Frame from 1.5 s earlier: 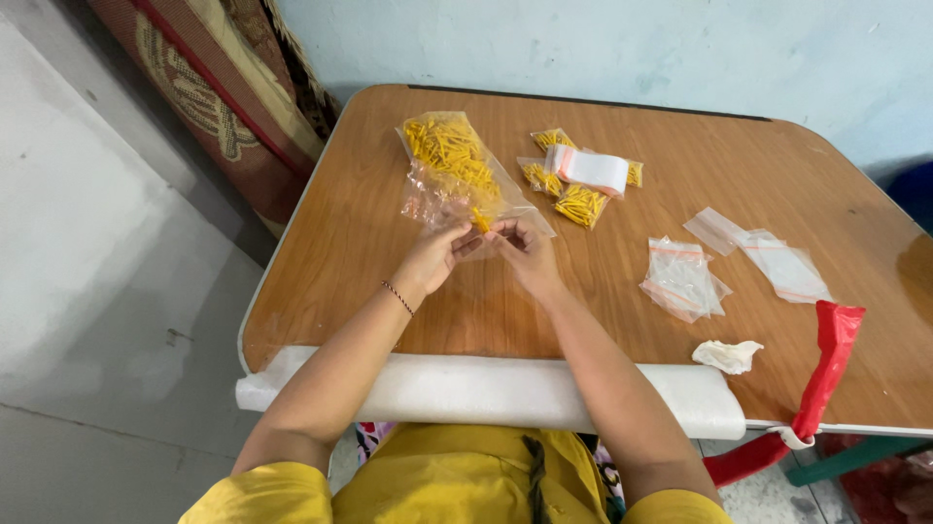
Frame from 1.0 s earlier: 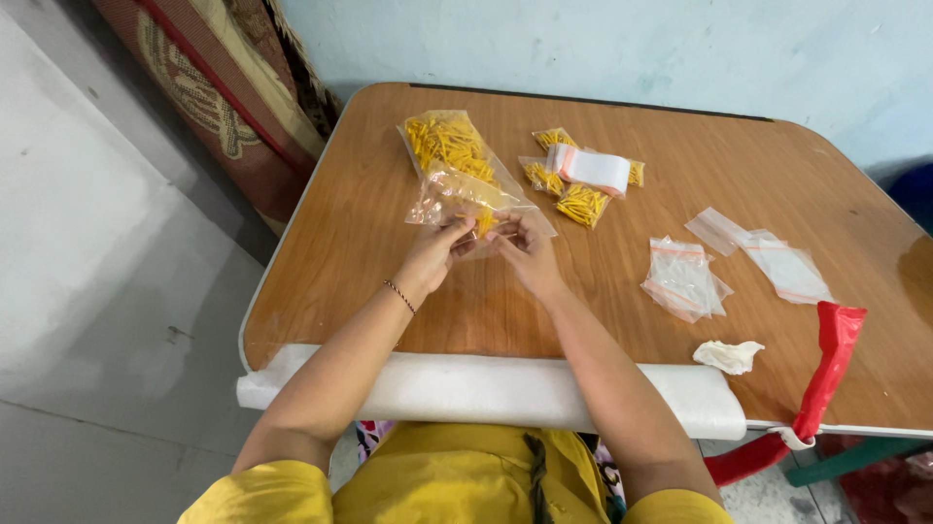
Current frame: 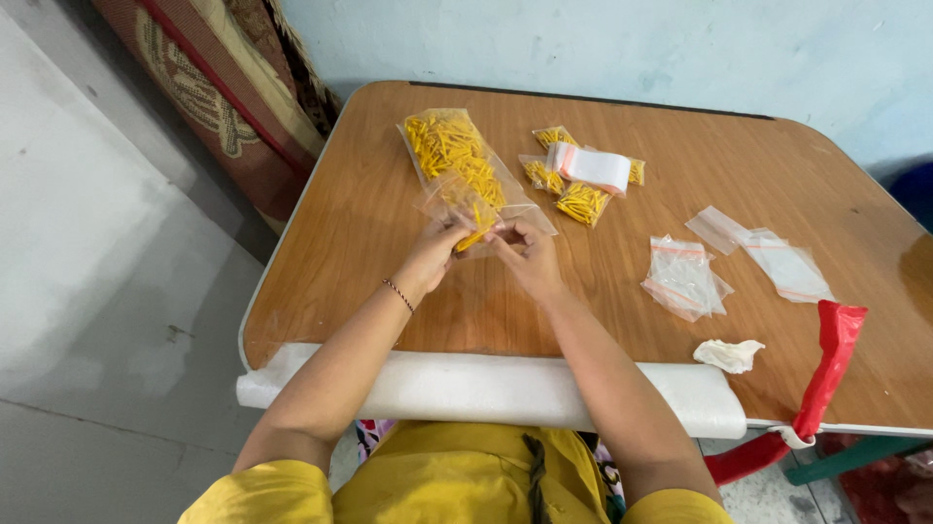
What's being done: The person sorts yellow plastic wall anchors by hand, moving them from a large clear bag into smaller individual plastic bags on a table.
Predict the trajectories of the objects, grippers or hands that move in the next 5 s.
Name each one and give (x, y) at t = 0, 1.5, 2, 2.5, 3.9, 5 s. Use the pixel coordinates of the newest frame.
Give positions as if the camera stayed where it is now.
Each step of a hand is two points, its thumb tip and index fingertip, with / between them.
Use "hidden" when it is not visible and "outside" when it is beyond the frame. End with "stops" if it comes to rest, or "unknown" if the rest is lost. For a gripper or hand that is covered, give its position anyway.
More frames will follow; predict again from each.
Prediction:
small clear zip bag: (461, 208) (473, 221) (471, 217) (471, 215) (460, 250) (459, 249)
bunch of yellow wall anchors: (472, 234) (449, 223) (455, 227) (455, 232) (424, 290) (425, 293)
left hand: (475, 229)/(473, 221) (445, 235)/(432, 181) (446, 205)/(446, 188) (454, 216)/(445, 205) (467, 272)/(469, 226) (479, 269)/(464, 225)
right hand: (485, 237)/(491, 230) (517, 215)/(518, 207) (503, 222)/(493, 218) (518, 212)/(504, 196) (513, 221)/(498, 221) (499, 268)/(499, 218)

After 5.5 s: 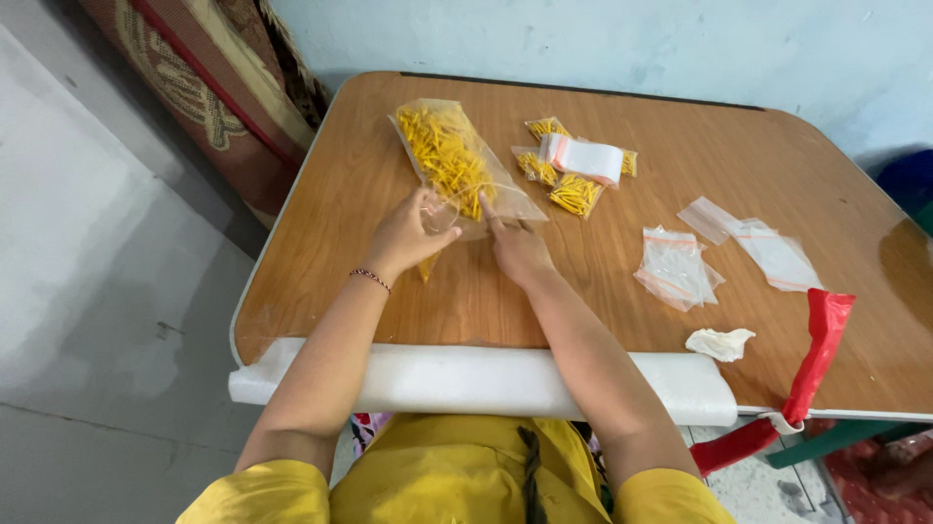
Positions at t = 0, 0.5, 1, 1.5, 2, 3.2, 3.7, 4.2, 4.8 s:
bunch of yellow wall anchors: (426, 269) (406, 275) hidden hidden hidden (400, 271) stops
left hand: (460, 239)/(435, 203) (460, 245)/(438, 202) (464, 244)/(445, 204) (460, 249)/(448, 210) (458, 257)/(450, 215) (448, 241)/(436, 200) (448, 243)/(438, 201) (449, 248)/(442, 207) (448, 249)/(440, 209)
right hand: (497, 237)/(482, 202) (475, 246)/(460, 196) (466, 242)/(469, 239) (473, 242)/(484, 220) (474, 241)/(477, 217) (452, 234)/(462, 214) (475, 230)/(482, 237) (481, 219)/(485, 222) (474, 223)/(479, 223)

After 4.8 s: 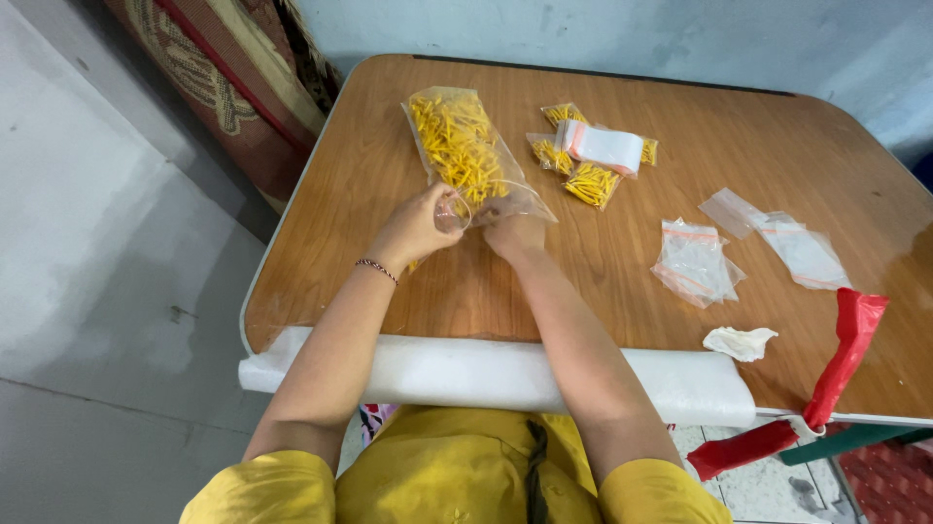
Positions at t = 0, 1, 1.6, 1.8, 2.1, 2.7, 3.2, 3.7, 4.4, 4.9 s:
right hand: (487, 213)/(492, 212) (479, 219)/(484, 205) (488, 208)/(491, 210) (490, 212)/(491, 211) (493, 214)/(487, 207) (491, 215)/(483, 212) (483, 217)/(477, 218) (482, 216)/(478, 212) (478, 230)/(480, 220) (497, 249)/(497, 243)

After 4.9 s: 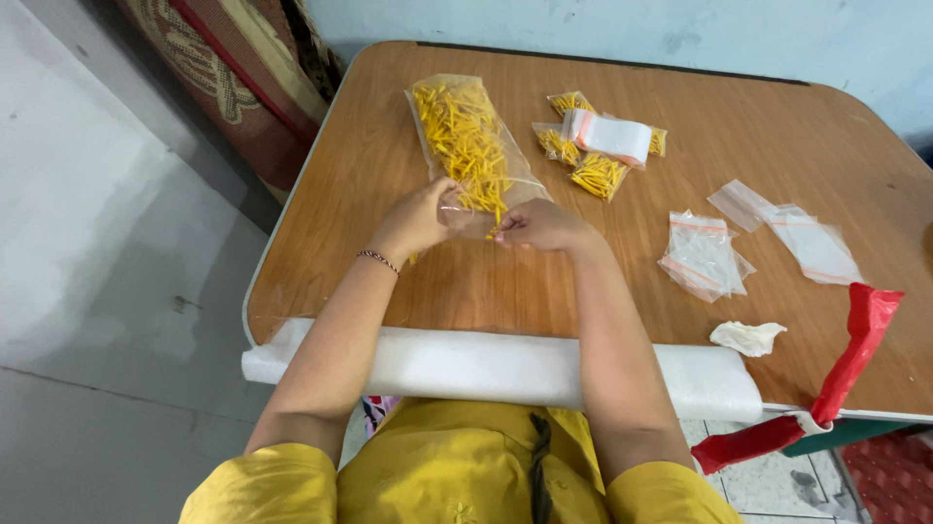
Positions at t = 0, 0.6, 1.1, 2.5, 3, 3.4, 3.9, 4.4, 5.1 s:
small clear zip bag: (456, 218) (476, 231) (476, 229) (444, 240) (444, 240) (444, 240) (444, 240) (474, 225) (474, 222)
bunch of yellow wall anchors: (413, 259) hidden hidden (424, 240) (424, 240) (424, 240) hidden hidden hidden
left hand: (467, 231)/(460, 191) (480, 252)/(474, 211) (488, 261)/(474, 209) unknown
right hand: (502, 241)/(501, 234) (473, 220)/(473, 211) (491, 221)/(497, 223) (473, 262)/(497, 222) (475, 262)/(489, 227) (472, 255)/(486, 227) (482, 231)/(490, 232) (493, 211)/(500, 213) (505, 209)/(507, 211)

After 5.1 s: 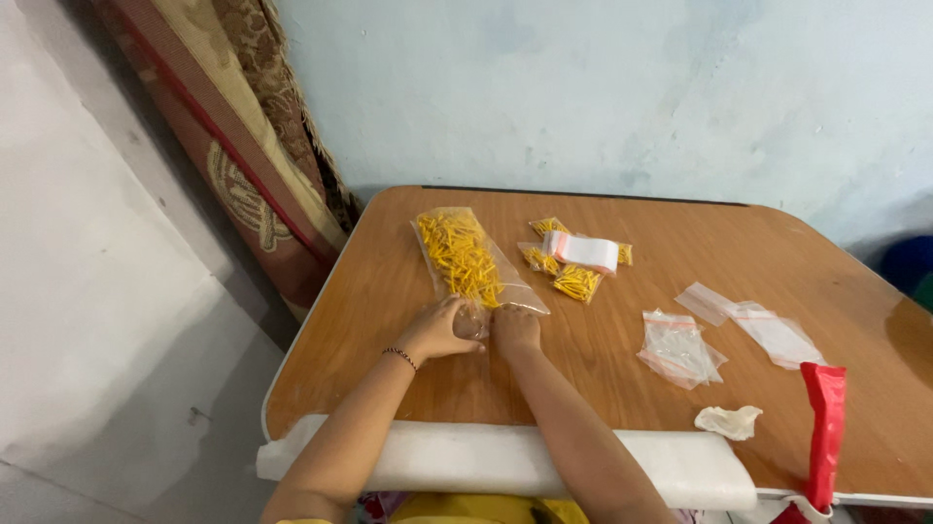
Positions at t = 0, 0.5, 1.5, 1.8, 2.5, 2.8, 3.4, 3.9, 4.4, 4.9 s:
small clear zip bag: (468, 323) (469, 322) (474, 315) (465, 307) (472, 323) (476, 325) (475, 329) (467, 320) (463, 308) (459, 305)
pinch of yellow wall anchors: hidden (496, 326) (485, 310) hidden hidden hidden hidden hidden hidden hidden
left hand: (480, 351)/(468, 305) (479, 349)/(466, 312) (489, 333)/(478, 297) (483, 331)/(466, 285) (481, 339)/(479, 294) (485, 348)/(483, 305) (484, 349)/(480, 312) (477, 342)/(465, 305) (471, 318)/(467, 285) (470, 315)/(464, 284)
right hand: (499, 317)/(501, 319) (506, 331)/(511, 335) (496, 309)/(492, 305) (519, 290)/(517, 289) (481, 318)/(480, 309) (475, 323)/(476, 320) (473, 332)/(472, 333) (494, 349)/(497, 328) (477, 361)/(479, 317) (475, 326)/(472, 320)

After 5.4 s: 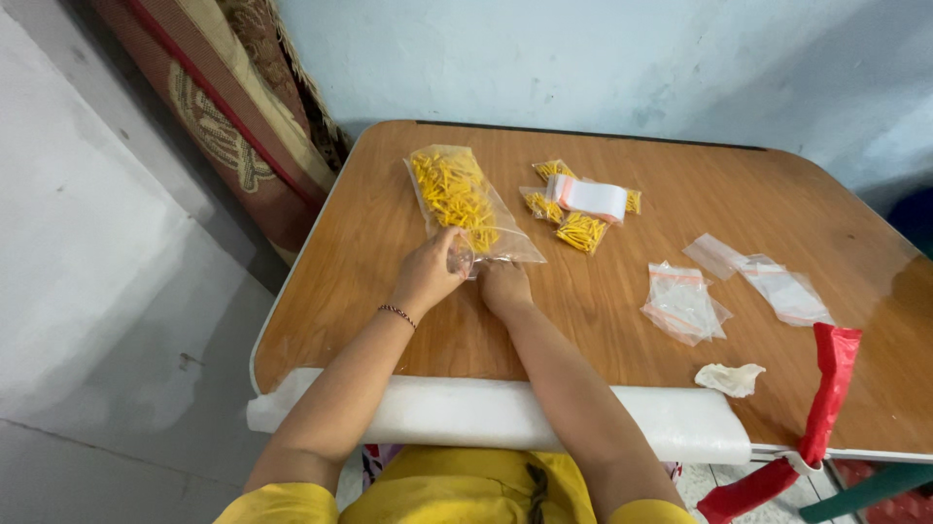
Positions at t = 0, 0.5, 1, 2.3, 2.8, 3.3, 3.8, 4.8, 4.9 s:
small clear zip bag: (459, 259) (458, 260) (457, 257) (455, 256) (455, 257) (457, 264) (462, 276) (458, 286) (463, 289)
pinch of yellow wall anchors: hidden hidden hidden hidden hidden (492, 287) (493, 268) hidden hidden
left hand: (465, 272)/(463, 233) (467, 274)/(465, 235) (466, 268)/(463, 231) (464, 272)/(461, 233) (463, 271)/(461, 236) (462, 275)/(462, 237) (467, 298)/(469, 247) (478, 262)/(469, 249) (464, 259)/(456, 265)
right hand: (484, 274)/(482, 274) (482, 274)/(483, 275) (484, 270)/(494, 251) (482, 269)/(489, 262) (492, 267)/(492, 266) (508, 293)/(509, 293) (518, 274)/(512, 270) (488, 275)/(489, 268) (491, 273)/(492, 267)

